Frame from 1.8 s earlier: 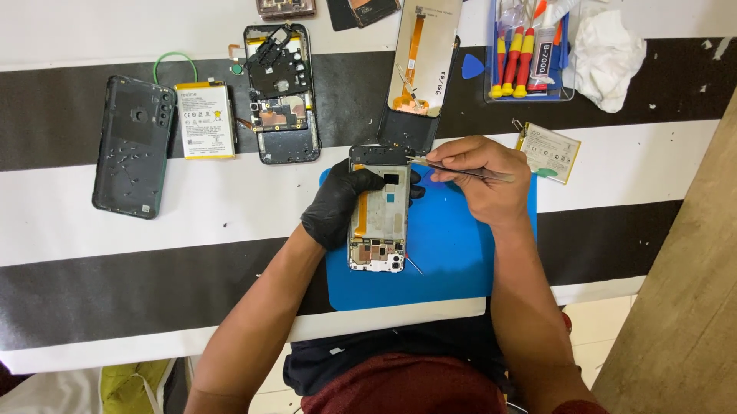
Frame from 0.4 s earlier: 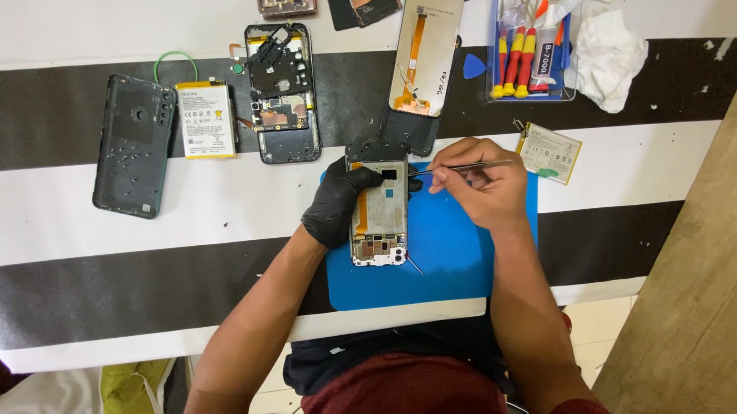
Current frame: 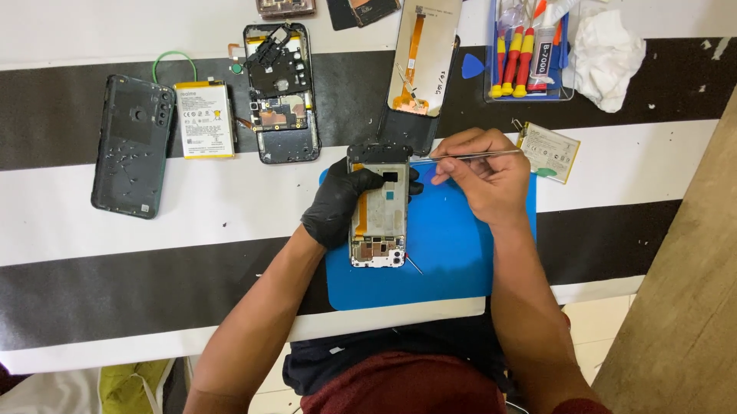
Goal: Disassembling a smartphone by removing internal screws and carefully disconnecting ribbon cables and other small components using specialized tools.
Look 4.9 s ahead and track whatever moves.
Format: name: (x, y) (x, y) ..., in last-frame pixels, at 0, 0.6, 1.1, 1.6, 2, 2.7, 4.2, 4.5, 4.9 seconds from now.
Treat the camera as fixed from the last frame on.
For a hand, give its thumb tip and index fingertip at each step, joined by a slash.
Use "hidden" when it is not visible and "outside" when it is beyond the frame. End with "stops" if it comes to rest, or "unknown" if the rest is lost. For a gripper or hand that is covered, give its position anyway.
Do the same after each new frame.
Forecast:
opened phone chassis with orange ribbon cable: (378, 206) (350, 186) (354, 187) (359, 191) (360, 192) (384, 206) stops
metal tweezers: (466, 155) (467, 145) (504, 148) (493, 151) (494, 151) (481, 143) (464, 147) (465, 153) (462, 159)
left hand: (403, 173)/(398, 155) (360, 159)/(349, 137) (369, 162)/(356, 146) (376, 168)/(363, 153) (379, 165)/(363, 152) (400, 180)/(392, 162) (396, 172)/(391, 153) (395, 177)/(387, 158) (396, 178)/(390, 162)
right hand: (443, 161)/(450, 157) (447, 147)/(452, 144) (476, 154)/(479, 154) (466, 156)/(467, 158) (466, 156)/(469, 157) (466, 146)/(467, 141) (448, 145)/(450, 149) (444, 151)/(451, 154) (439, 154)/(447, 158)

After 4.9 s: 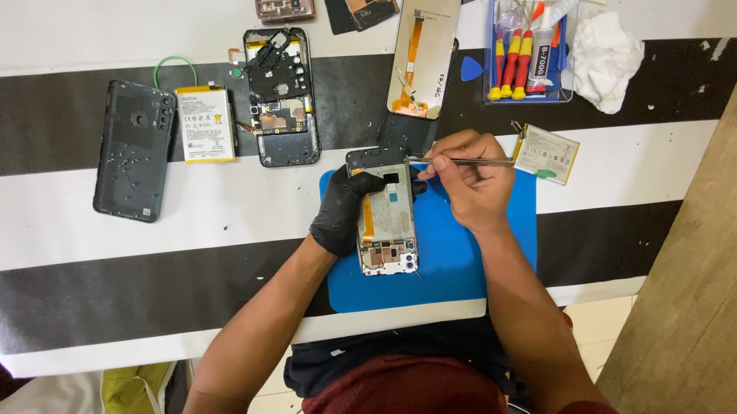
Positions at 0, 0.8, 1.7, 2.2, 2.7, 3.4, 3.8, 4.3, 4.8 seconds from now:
opened phone chassis with orange ribbon cable: (383, 210) (385, 209) (386, 208) (385, 210) (387, 210) (386, 210) (386, 210) (386, 211) (370, 204)
metal tweezers: (461, 161) (455, 174) (453, 174) (449, 186) (450, 182) (450, 181) (451, 181) (451, 180) (467, 178)
left hand: (396, 180)/(390, 164) (398, 176)/(385, 161) (398, 168)/(384, 159) (391, 156)/(389, 156) (389, 157)/(387, 155) (384, 161)/(385, 156) (392, 157)/(390, 156) (388, 155)/(387, 156) (375, 145)/(372, 139)
right hand: (438, 156)/(446, 161) (430, 161)/(438, 167) (429, 160)/(433, 166) (426, 170)/(430, 174) (430, 167)/(434, 173) (430, 168)/(436, 174) (427, 168)/(434, 172) (428, 167)/(434, 171) (456, 195)/(463, 171)

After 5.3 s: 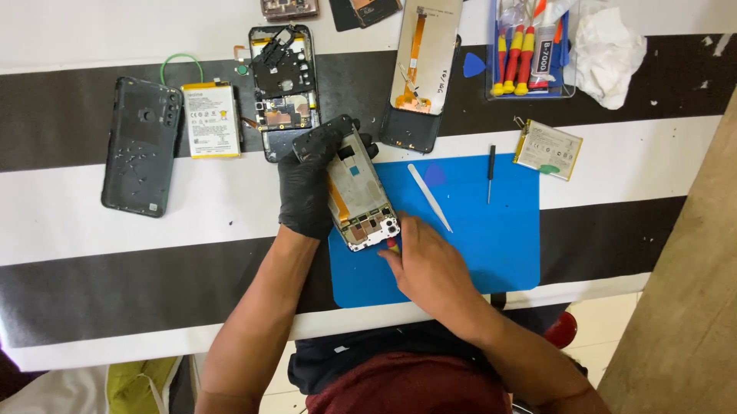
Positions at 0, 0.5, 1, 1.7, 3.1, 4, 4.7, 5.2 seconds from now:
opened phone chassis with orange ribbon cable: (350, 184) (382, 206) (384, 206) stops
red and yellow screwdriver: (393, 245) (483, 128) (458, 134) (454, 134) (441, 161) (444, 161) (448, 167) (454, 165)
left hand: (354, 128)/(344, 115) (389, 153)/(388, 153) (391, 156)/(389, 160) (392, 156)/(389, 163) (400, 150)/(394, 150) (402, 160)/(389, 155) stops
right hand: (382, 253)/(396, 220) (468, 146)/(535, 101) (454, 155)/(519, 123) (450, 156)/(514, 126) (433, 171)/(459, 160) (440, 168)/(457, 161) (440, 177)/(455, 172) (436, 174)/(469, 173)

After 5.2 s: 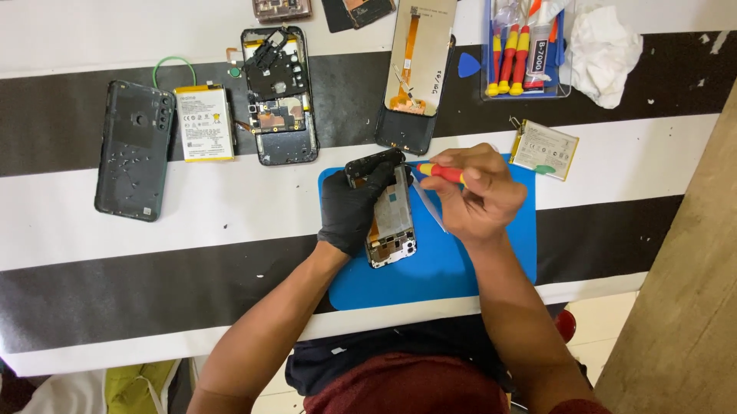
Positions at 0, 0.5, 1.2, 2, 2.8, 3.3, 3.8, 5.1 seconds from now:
red and yellow screwdriver: (441, 171) (442, 167) (448, 162) (449, 165) (444, 192) (447, 198) (446, 197) (466, 201)
left hand: (396, 161)/(385, 156) (399, 161)/(388, 155) (398, 163)/(387, 160) (403, 165)/(385, 165) (401, 161)/(389, 158) (407, 167)/(394, 160) (409, 169)/(394, 162) (403, 172)/(392, 167)
right hand: (430, 176)/(463, 175) (431, 177)/(470, 166) (440, 168)/(481, 160) (450, 167)/(488, 161) (437, 194)/(450, 199) (450, 197)/(469, 204) (444, 195)/(470, 203) (460, 199)/(508, 212)

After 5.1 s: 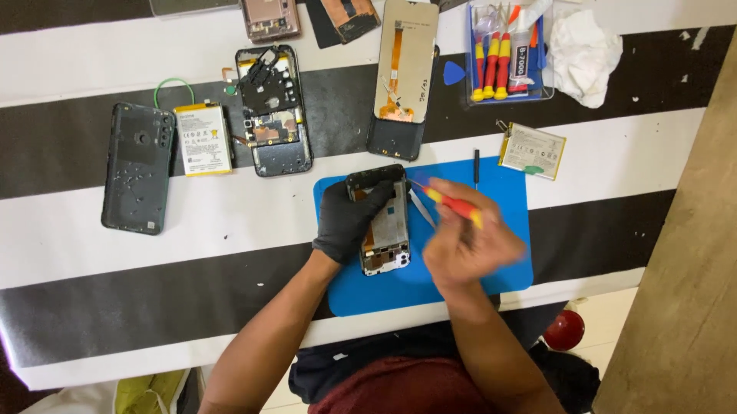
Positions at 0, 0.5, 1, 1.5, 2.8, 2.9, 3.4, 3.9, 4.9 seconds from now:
opened phone chassis with orange ribbon cable: (380, 220) (354, 200) stops
red and yellow screwdriver: (451, 202) (459, 91) (459, 89) (457, 97) (448, 110) (443, 115) (434, 121) (463, 112) (445, 112)
silver display panel with orange flex cable: (407, 62) (407, 62) (407, 62) (405, 65) (408, 46) stops
left hand: (394, 178)/(384, 173) (348, 165)/(346, 155) (357, 169)/(355, 161) (365, 160)/(355, 154) stops
right hand: (446, 201)/(491, 212) (446, 97)/(480, 68) (448, 89)/(488, 74) (448, 96)/(487, 77) (442, 108)/(477, 89) (433, 113)/(468, 93) (425, 122)/(457, 95) (454, 111)/(489, 82) (439, 112)/(471, 86)

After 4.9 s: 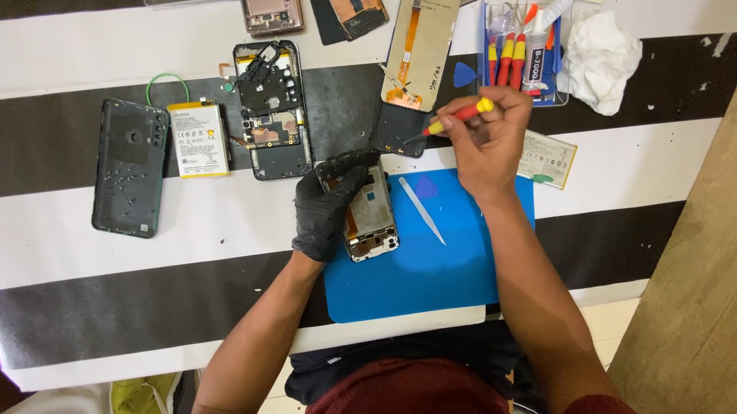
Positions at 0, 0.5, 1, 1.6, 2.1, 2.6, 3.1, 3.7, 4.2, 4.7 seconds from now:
opened phone chassis with orange ribbon cable: (360, 206) (359, 207) (379, 203) stops
red and yellow screwdriver: (456, 117) (459, 122) (471, 137) (469, 136) (457, 163) (479, 162) (469, 157) stops
left hand: (369, 160)/(357, 152) (371, 171)/(366, 155) (388, 178)/(374, 154) (389, 174)/(373, 154) (395, 173)/(377, 154) (391, 180)/(381, 158) (393, 180)/(376, 157) (384, 184)/(378, 155) (386, 180)/(376, 155) (378, 175)/(380, 158)
right hand: (449, 117)/(485, 91) (448, 118)/(487, 97) (458, 137)/(498, 112) (452, 140)/(499, 104) (436, 172)/(511, 144) (461, 169)/(542, 149) (452, 162)/(526, 139) stops

